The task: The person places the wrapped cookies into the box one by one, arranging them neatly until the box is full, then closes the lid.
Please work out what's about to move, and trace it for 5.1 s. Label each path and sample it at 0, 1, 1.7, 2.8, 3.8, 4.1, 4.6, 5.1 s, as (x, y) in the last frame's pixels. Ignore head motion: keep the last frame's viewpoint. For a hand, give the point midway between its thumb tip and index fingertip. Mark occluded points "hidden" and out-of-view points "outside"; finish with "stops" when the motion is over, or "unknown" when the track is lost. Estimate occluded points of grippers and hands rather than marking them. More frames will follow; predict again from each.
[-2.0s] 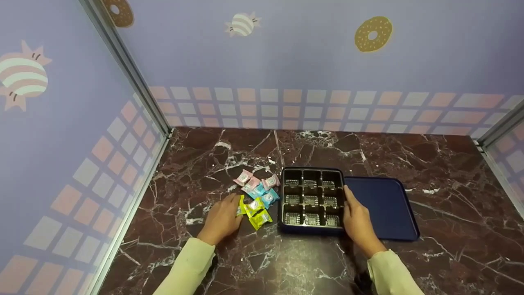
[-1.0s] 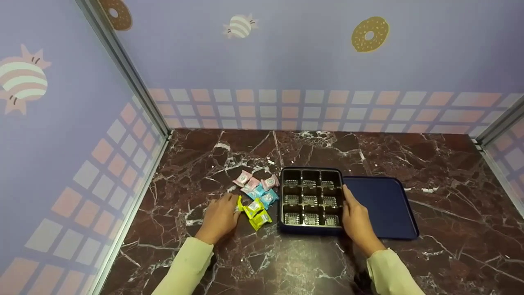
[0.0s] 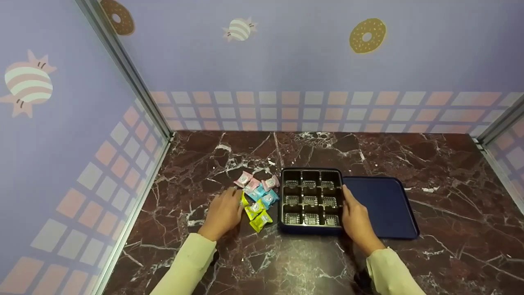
yellow wrapped cookie: (244, 199) (250, 195) (258, 195) (272, 194) (284, 193) (287, 194) (291, 195) (293, 195)
left hand: (240, 196) (246, 192) (253, 189) (267, 187) (280, 187) (283, 188) (285, 190) (289, 188)

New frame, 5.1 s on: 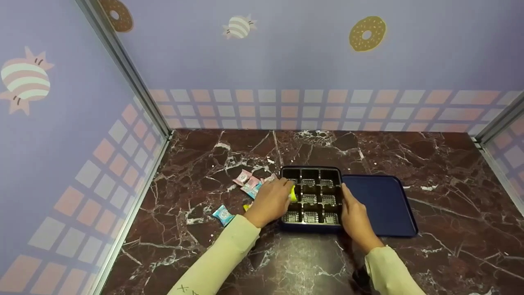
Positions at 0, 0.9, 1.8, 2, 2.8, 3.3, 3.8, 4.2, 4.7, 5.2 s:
left hand: (288, 186) (287, 189) (290, 190) (290, 190) (289, 190) (286, 190) (283, 191) (280, 192) (275, 194) (271, 196)

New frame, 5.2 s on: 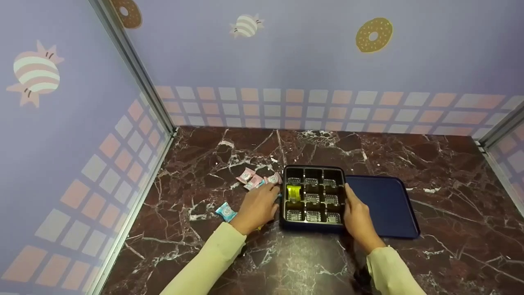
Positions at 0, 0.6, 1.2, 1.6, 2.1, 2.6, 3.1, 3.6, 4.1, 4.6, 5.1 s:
left hand: (274, 194) (268, 199) (262, 207) stops

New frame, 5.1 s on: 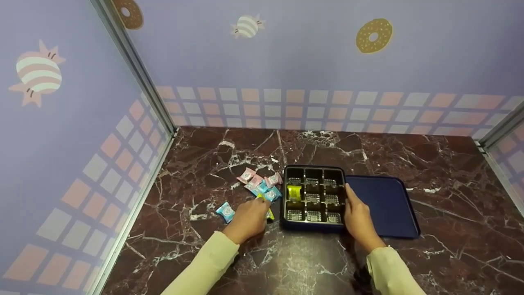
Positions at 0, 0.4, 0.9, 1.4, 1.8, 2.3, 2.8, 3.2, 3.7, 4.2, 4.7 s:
yellow wrapped cookie: (270, 215) (271, 212) (272, 210) (273, 208) (273, 206) (274, 205) (277, 202) (280, 201) (283, 200) (287, 199) (293, 199)
left hand: (261, 209) (262, 208) (264, 206) (265, 204) (264, 202) (265, 201) (268, 200) (271, 197) (273, 196) (277, 196) (284, 195)

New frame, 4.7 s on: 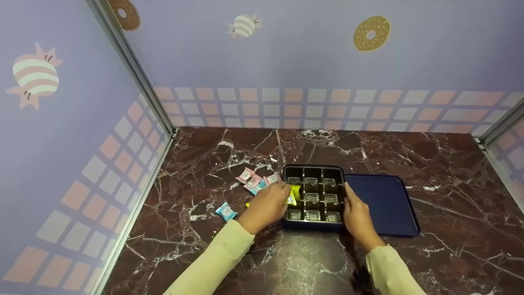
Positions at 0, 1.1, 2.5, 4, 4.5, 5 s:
yellow wrapped cookie: (292, 198) (302, 196) (310, 196) (318, 193) stops
left hand: (282, 195) (293, 191) (303, 187) (312, 186) (307, 186) (304, 187)

